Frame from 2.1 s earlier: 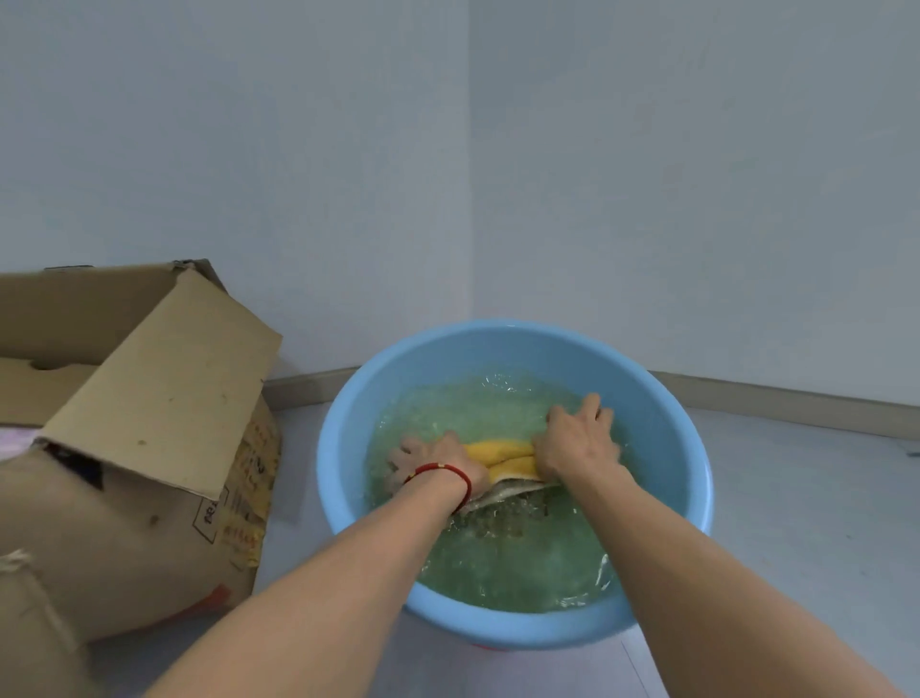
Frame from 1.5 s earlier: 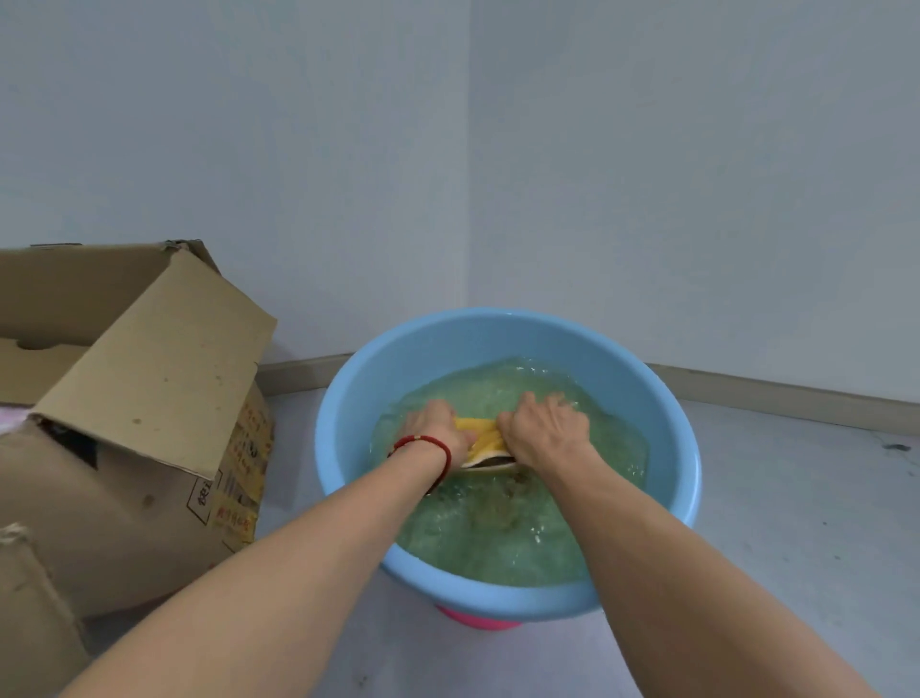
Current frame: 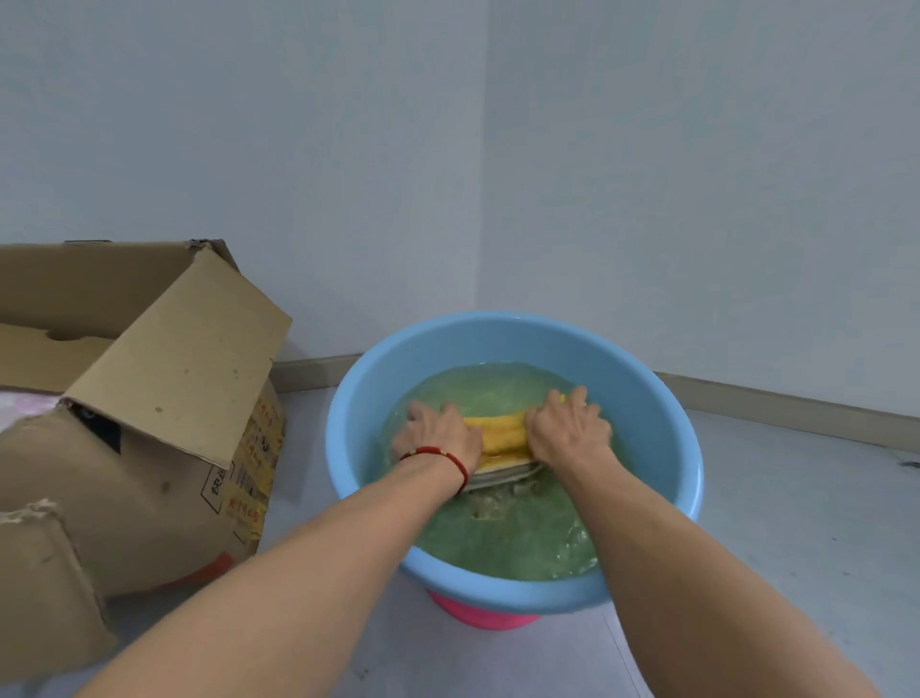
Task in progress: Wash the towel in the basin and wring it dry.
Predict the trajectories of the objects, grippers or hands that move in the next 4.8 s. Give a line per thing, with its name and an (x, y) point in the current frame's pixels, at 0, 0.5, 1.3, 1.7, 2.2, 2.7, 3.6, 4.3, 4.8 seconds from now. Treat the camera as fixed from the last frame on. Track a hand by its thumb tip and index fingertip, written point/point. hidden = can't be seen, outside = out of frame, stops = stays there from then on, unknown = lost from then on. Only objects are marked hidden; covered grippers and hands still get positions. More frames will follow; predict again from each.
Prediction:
yellow towel with white trim: (502, 443) (483, 469) (488, 452) (479, 457) (487, 445) (483, 469) (490, 375) (505, 366) (512, 420)
left hand: (462, 422)/(442, 422) (470, 424)/(467, 439) (473, 414)/(471, 439) (451, 410)/(441, 443) (466, 429)/(454, 443) (475, 416)/(488, 433) (463, 376)/(485, 361) (538, 429)/(532, 384) (484, 390)/(504, 383)
right hand: (551, 408)/(555, 407) (471, 403)/(481, 432) (468, 392)/(496, 421) (510, 419)/(519, 420) (529, 411)/(535, 412) (462, 398)/(478, 428) (499, 412)/(502, 383) (508, 354)/(498, 323) (487, 410)/(488, 437)

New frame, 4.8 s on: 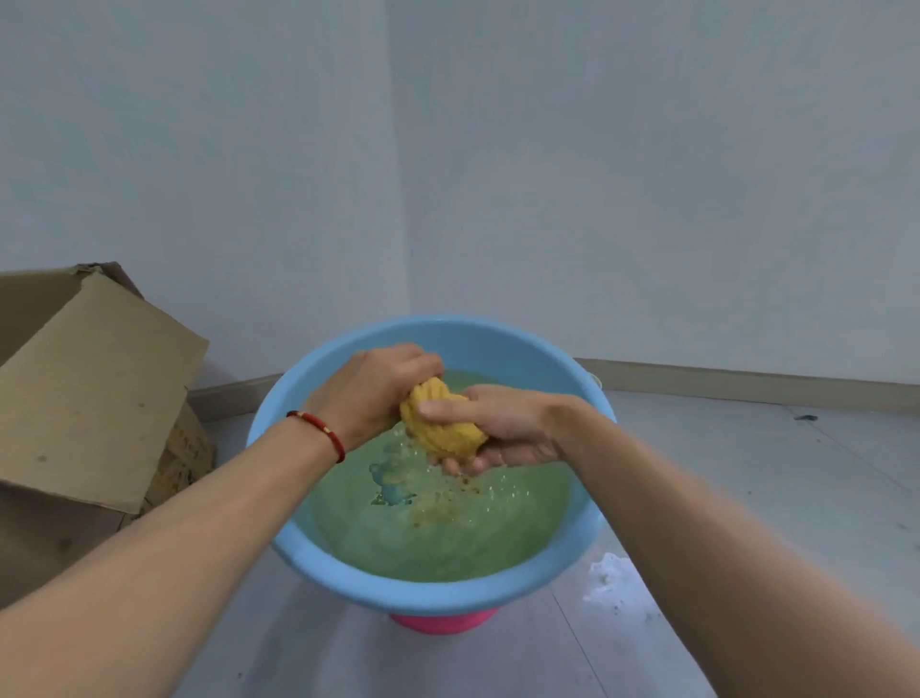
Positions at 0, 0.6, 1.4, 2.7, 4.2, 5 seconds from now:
yellow towel with white trim: (440, 422) (439, 428) (432, 447) (443, 440) (445, 442) (463, 325)
left hand: (412, 395)/(431, 386) (424, 477)/(428, 466) (435, 488)/(443, 477) (439, 484)/(432, 465) (425, 455)/(424, 458) (479, 349)/(440, 343)
right hand: (409, 415)/(418, 442) (448, 452)/(437, 417) (452, 443)/(449, 420) (447, 452)/(446, 425) (460, 432)/(447, 410) (466, 346)/(473, 317)

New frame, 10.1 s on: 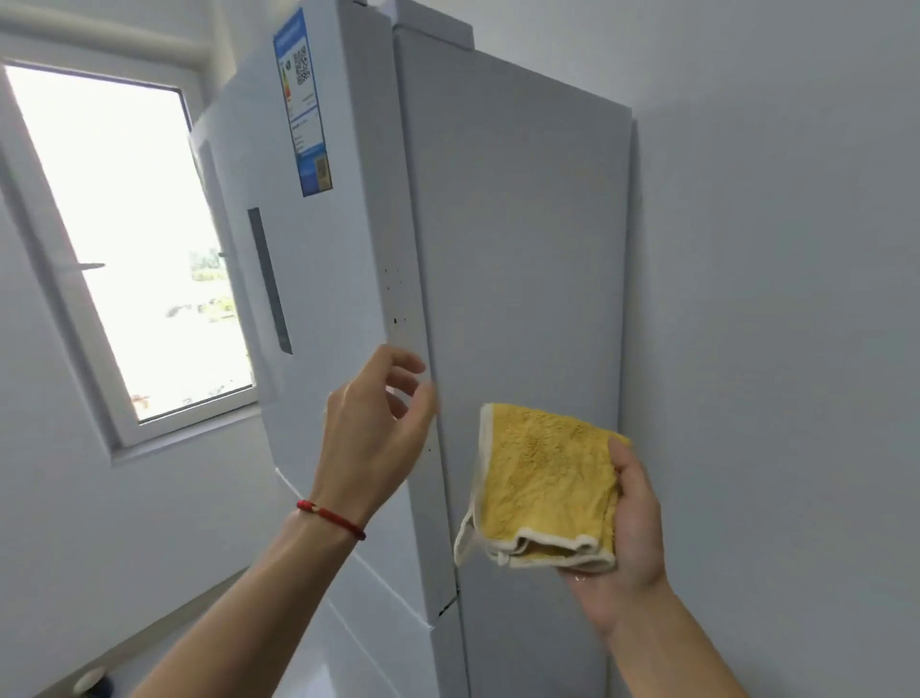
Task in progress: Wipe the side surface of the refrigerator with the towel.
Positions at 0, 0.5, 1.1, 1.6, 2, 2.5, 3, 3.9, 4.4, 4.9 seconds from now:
yellow towel with white trim: (546, 485) (409, 312) (408, 102) (398, 56) (398, 178) (393, 166) (407, 236) (427, 377) (420, 347) (444, 494)
left hand: (431, 385)/(423, 372) (306, 274)/(305, 253) (311, 8)/outside outside outside (279, 114)/(285, 82) (333, 254)/(336, 237) (350, 399)/(354, 370) (361, 377)/(360, 351) (373, 418)/(373, 389)
right hand: (614, 436)/(553, 431) (351, 355)/(382, 285) (347, 134)/(374, 54) (339, 88)/outside (352, 197)/(372, 116) (357, 179)/(377, 105) (356, 252)/(401, 182) (385, 396)/(427, 345) (383, 375)/(444, 303) (403, 530)/(446, 457)

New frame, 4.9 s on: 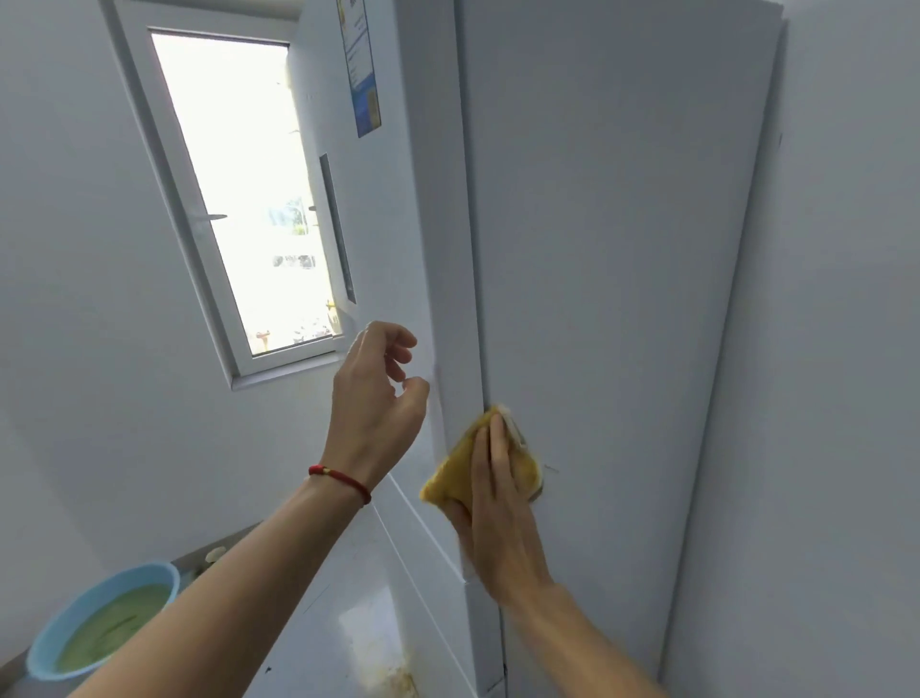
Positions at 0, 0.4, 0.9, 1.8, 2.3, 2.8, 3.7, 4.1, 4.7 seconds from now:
yellow towel with white trim: (483, 461) (473, 431) (471, 528) (501, 613) (480, 683) outside outside outside outside
left hand: (411, 374)/(412, 345) (385, 409)/(395, 387) (407, 487)/(423, 480) (484, 593)/(495, 603) (444, 651)/(467, 670) outside outside outside outside
right hand: (438, 490)/(489, 423) (436, 446)/(491, 403) (455, 522)/(513, 502) (462, 606)/(512, 590) (483, 661)/(511, 653) outside/(511, 689) outside outside outside

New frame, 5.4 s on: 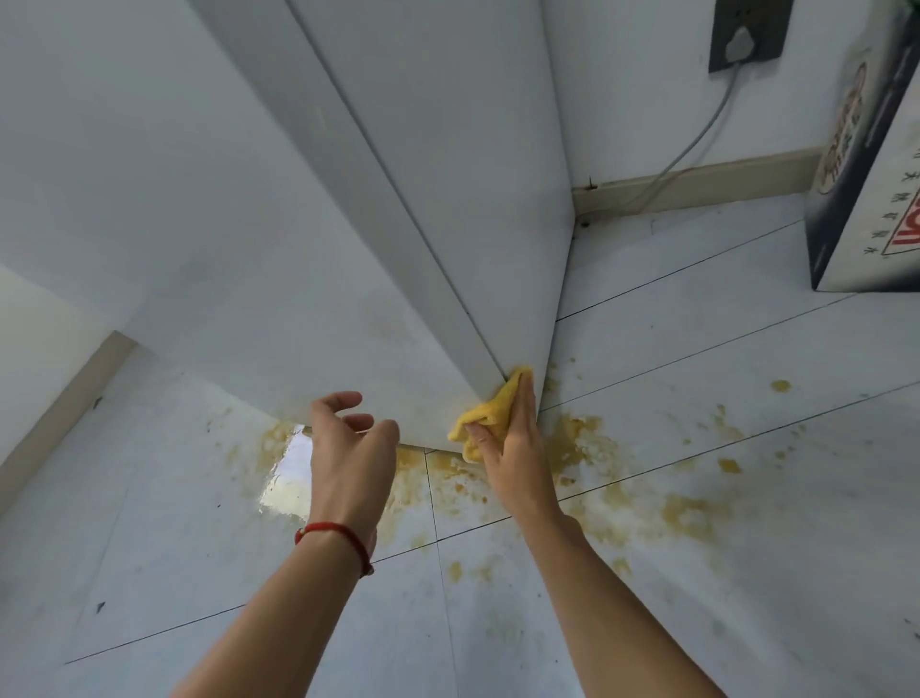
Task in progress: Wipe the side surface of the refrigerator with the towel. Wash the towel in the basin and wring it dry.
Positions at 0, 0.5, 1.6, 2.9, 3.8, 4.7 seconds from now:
yellow towel with white trim: (493, 414) (497, 457) (480, 348) (494, 458) hidden hidden
left hand: (384, 433)/(363, 395) (355, 475)/(343, 426) (349, 427)/(343, 397) (292, 457)/(287, 423) unknown
right hand: (470, 414)/(526, 371) (491, 439)/(501, 446) (484, 327)/(480, 327) (501, 458)/(509, 455) unknown

